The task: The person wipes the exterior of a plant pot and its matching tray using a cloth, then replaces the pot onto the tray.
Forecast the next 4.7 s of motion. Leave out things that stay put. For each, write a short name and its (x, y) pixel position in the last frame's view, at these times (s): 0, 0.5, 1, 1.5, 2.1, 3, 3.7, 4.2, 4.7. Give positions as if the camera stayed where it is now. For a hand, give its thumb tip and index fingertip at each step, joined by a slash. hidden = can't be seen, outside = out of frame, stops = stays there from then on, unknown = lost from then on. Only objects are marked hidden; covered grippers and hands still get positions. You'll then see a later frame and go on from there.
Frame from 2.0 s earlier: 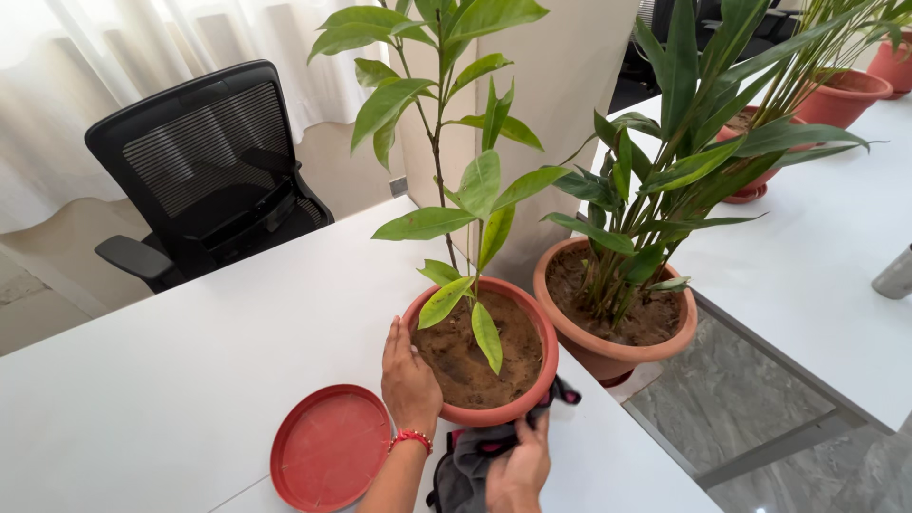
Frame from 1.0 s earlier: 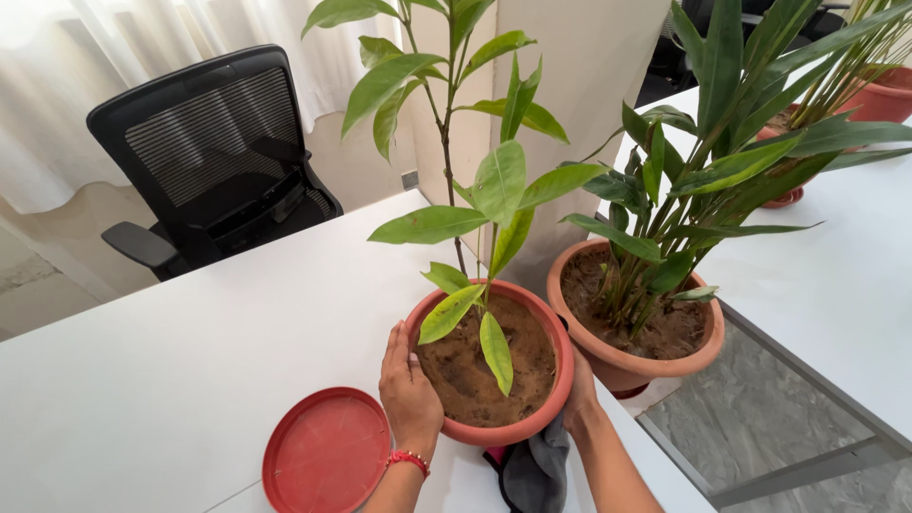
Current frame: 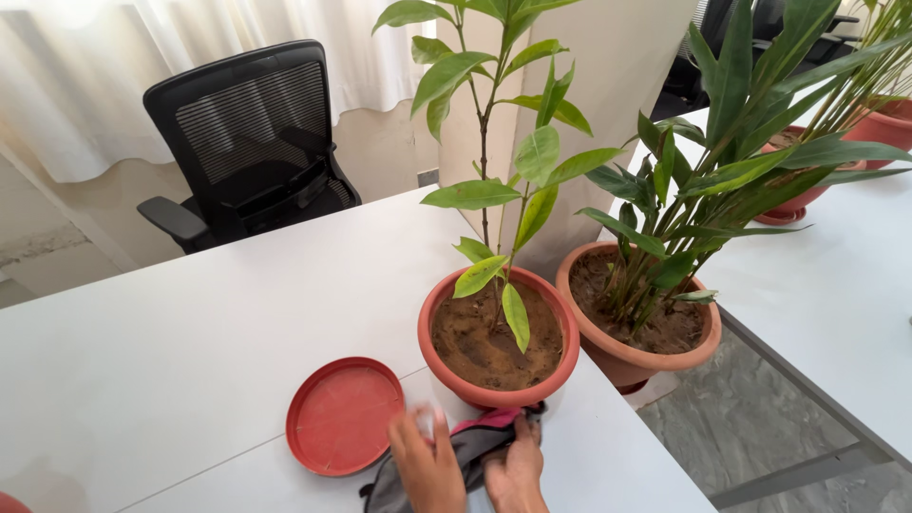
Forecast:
grey and pink cloth: (463, 452) (425, 459) (435, 446) (428, 438) (442, 442) (408, 414) (398, 347) (405, 317) (404, 352)
left hand: (441, 424)/(428, 418) (422, 448)/(448, 445) (461, 429)/(449, 418) (449, 391)/(440, 395) (473, 416)/(463, 398) (448, 393)/(437, 379) (425, 328)/(441, 327) (431, 316)/(448, 312) (423, 367)/(441, 354)
right hand: (523, 416)/(515, 408) (471, 439)/(464, 430) (519, 353)/(521, 335) (534, 328)/(558, 291) (535, 310)/(552, 288) stops

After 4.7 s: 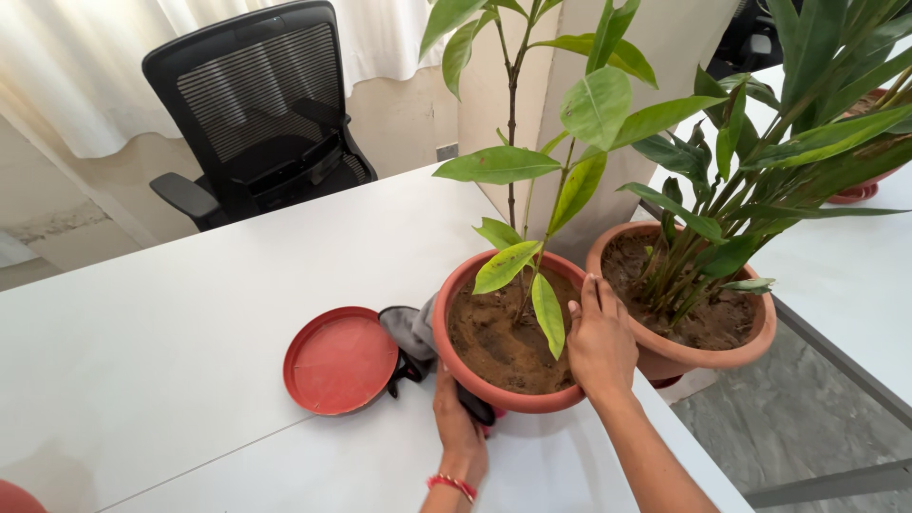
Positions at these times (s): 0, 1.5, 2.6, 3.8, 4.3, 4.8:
grey and pink cloth: (420, 346) (481, 453) (498, 481) (480, 449) stops
left hand: (442, 361)/(462, 346) (536, 419)/(515, 410) (463, 508)/(462, 469) (456, 316)/(454, 325) (449, 332)/(443, 309) (430, 341)/(443, 324)
right hand: (573, 302)/(590, 276) (573, 303)/(590, 278) (592, 309)/(604, 287) (588, 307)/(609, 284) (603, 310)/(595, 298) (585, 301)/(572, 298)

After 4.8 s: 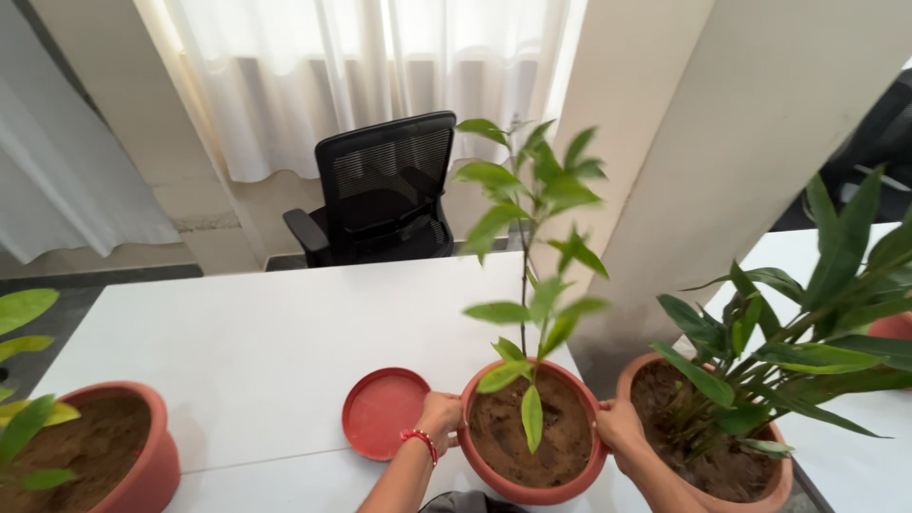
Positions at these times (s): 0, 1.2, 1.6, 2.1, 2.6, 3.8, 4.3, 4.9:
terracotta pot with slender light-green plant: (533, 432) (381, 390) (382, 393) (385, 392) (413, 405) (429, 414) stops
grey and pink cloth: (470, 504) (470, 504) (470, 504) (470, 504) (470, 504) (470, 504) (470, 504) outside
left hand: (464, 417)/(477, 406) (312, 382)/(325, 371) (312, 391)/(329, 376) (316, 392)/(334, 374) (343, 407)/(360, 390) (348, 431)/(348, 404) (354, 506)/(357, 460) outside/(369, 505)
right hand: (599, 418)/(588, 412) (442, 367)/(428, 366) (444, 370)/(431, 367) (445, 374)/(437, 364) (474, 388)/(467, 376) (500, 462)/(497, 428) outside/(482, 490) outside

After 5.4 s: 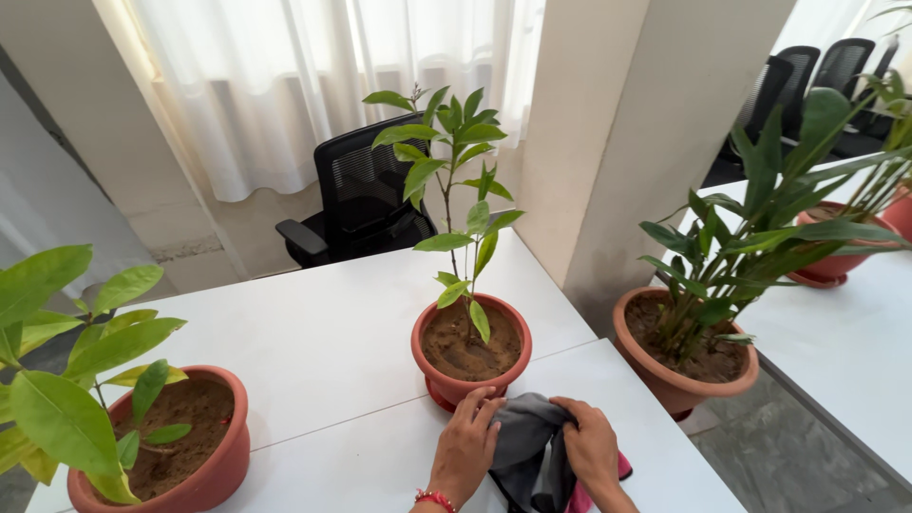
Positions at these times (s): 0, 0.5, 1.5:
grey and pink cloth: (542, 453) (629, 456) outside
left hand: (497, 426)/(501, 403) (601, 451)/(573, 369) (895, 436)/(894, 395)
right hand: (569, 425)/(556, 399) (637, 412)/(625, 383) outside

